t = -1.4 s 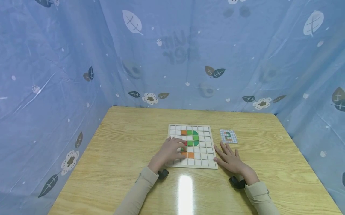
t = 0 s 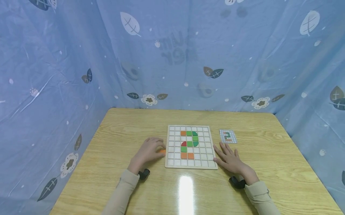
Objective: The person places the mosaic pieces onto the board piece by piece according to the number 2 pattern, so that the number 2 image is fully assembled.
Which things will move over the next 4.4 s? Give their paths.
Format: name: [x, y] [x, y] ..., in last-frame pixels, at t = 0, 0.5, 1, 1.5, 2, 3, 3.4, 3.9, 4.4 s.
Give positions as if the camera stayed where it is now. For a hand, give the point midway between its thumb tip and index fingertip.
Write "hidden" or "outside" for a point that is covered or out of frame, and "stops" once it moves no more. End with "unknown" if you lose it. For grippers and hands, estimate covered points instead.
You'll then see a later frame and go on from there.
orange square mosaic tile: [162, 152] [162, 152] [162, 151] [164, 150] [169, 149] [182, 152] [187, 152] [193, 154] [196, 156]
left hand: [166, 153] [162, 154] [160, 153] [163, 152] [168, 152] [182, 153] [186, 154] [192, 157] [195, 158]

